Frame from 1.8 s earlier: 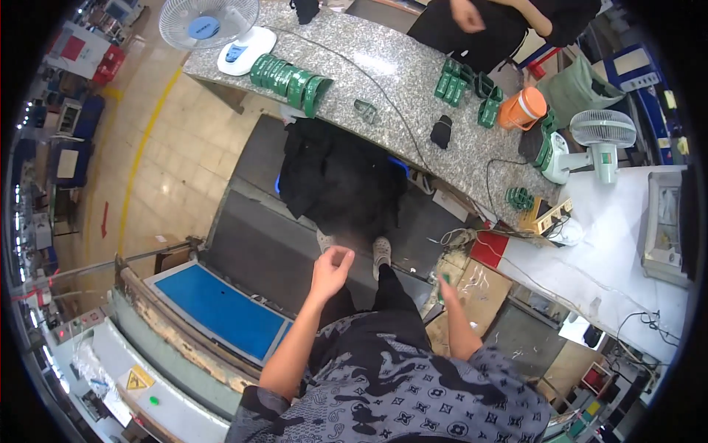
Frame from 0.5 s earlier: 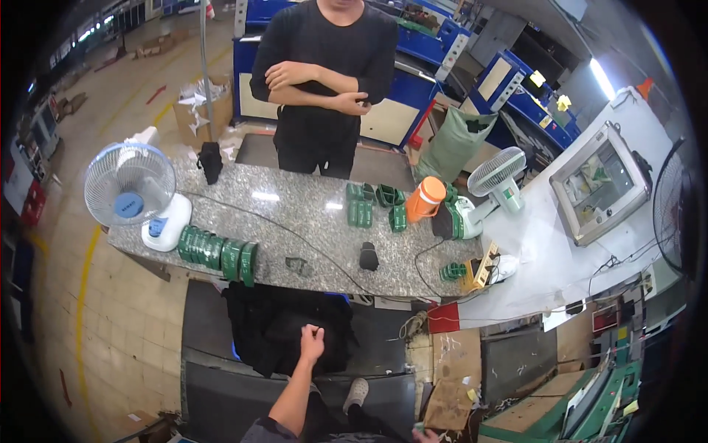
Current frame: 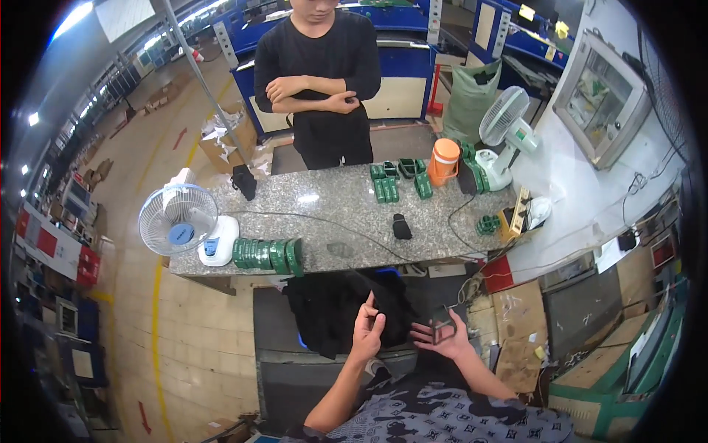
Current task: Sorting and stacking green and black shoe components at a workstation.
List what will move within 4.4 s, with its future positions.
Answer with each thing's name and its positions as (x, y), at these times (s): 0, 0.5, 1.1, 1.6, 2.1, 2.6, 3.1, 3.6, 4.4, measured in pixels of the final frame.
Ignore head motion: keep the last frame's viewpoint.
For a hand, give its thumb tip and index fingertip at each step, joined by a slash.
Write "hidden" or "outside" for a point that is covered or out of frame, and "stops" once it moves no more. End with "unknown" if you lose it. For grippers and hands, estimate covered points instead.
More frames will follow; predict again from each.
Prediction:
green metal cutting die: (442, 330) (416, 302) (417, 339) (415, 427) (429, 432) (455, 387) (458, 356) (472, 414) outside
black fabric sheet: (352, 312) (362, 323) (404, 380) (398, 407) (411, 417) (408, 393) (395, 405) (392, 417) (403, 417)
left hand: (381, 315)/(378, 315) (386, 338)/(384, 337) (395, 432)/(400, 431) outside outside outside outside outside outside
right hand: (453, 309)/(429, 323) (423, 289)/(396, 305) (405, 325)/(401, 340) (395, 412)/(401, 438) (413, 427)/(420, 441) (452, 371)/(435, 399) (464, 330)/(444, 360) (474, 423)/(463, 404) unknown

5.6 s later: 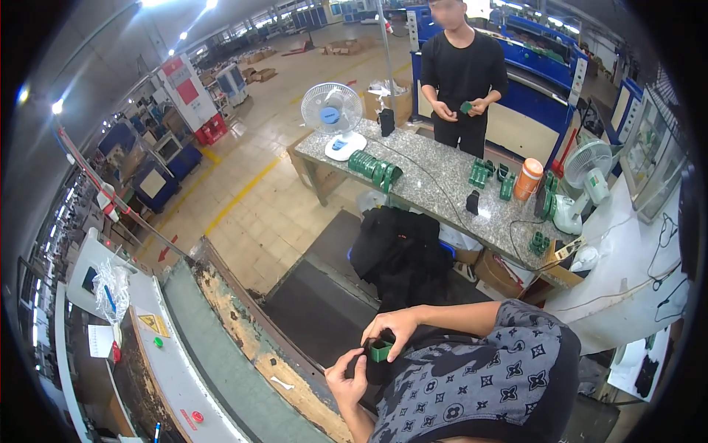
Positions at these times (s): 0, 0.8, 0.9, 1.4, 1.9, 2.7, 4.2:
green metal cutting die: (381, 348) (407, 318) (411, 307) (382, 316) (362, 302) (355, 290) (337, 289)
black fabric sheet: (378, 370) (374, 330) (372, 336) (349, 360) (361, 326) (347, 312) (367, 286)
left hand: (364, 355)/(359, 349) (352, 360)/(338, 358) (347, 363)/(334, 363) (317, 400)/(313, 398) (209, 425)/(192, 437) outside outside
right hand: (392, 362)/(377, 352) (417, 331)/(397, 314) (421, 325)/(399, 308) (396, 330)/(375, 320) (373, 317)/(355, 308) (362, 299)/(349, 292) (342, 299)/(332, 292)

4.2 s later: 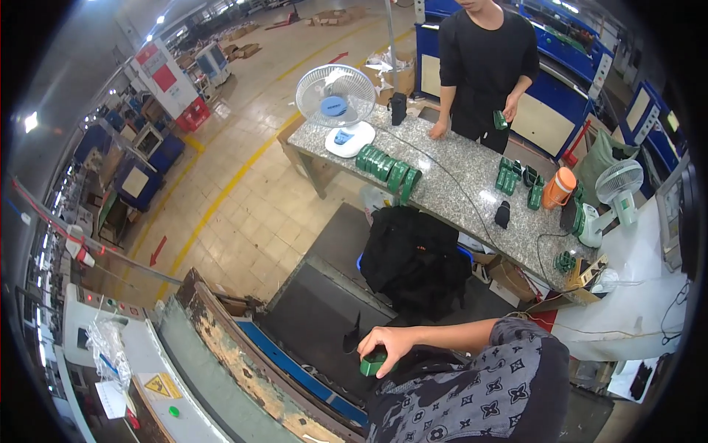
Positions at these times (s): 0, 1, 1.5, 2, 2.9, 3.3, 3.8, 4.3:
green metal cutting die: (373, 362) (387, 387) (413, 398) (433, 391) (469, 327) (458, 328) (499, 340) (489, 349)
black fabric sheet: (407, 357) (417, 388) (399, 396) (438, 373) (484, 348) (483, 345) (481, 356) (485, 367)
right hand: (381, 376)/(366, 364) (392, 403)/(381, 389) (416, 413)/(408, 397) (436, 405)/(429, 388) (467, 339)/(466, 320) (459, 342)/(454, 324) (502, 354)/(488, 340) (498, 360)/(479, 353)

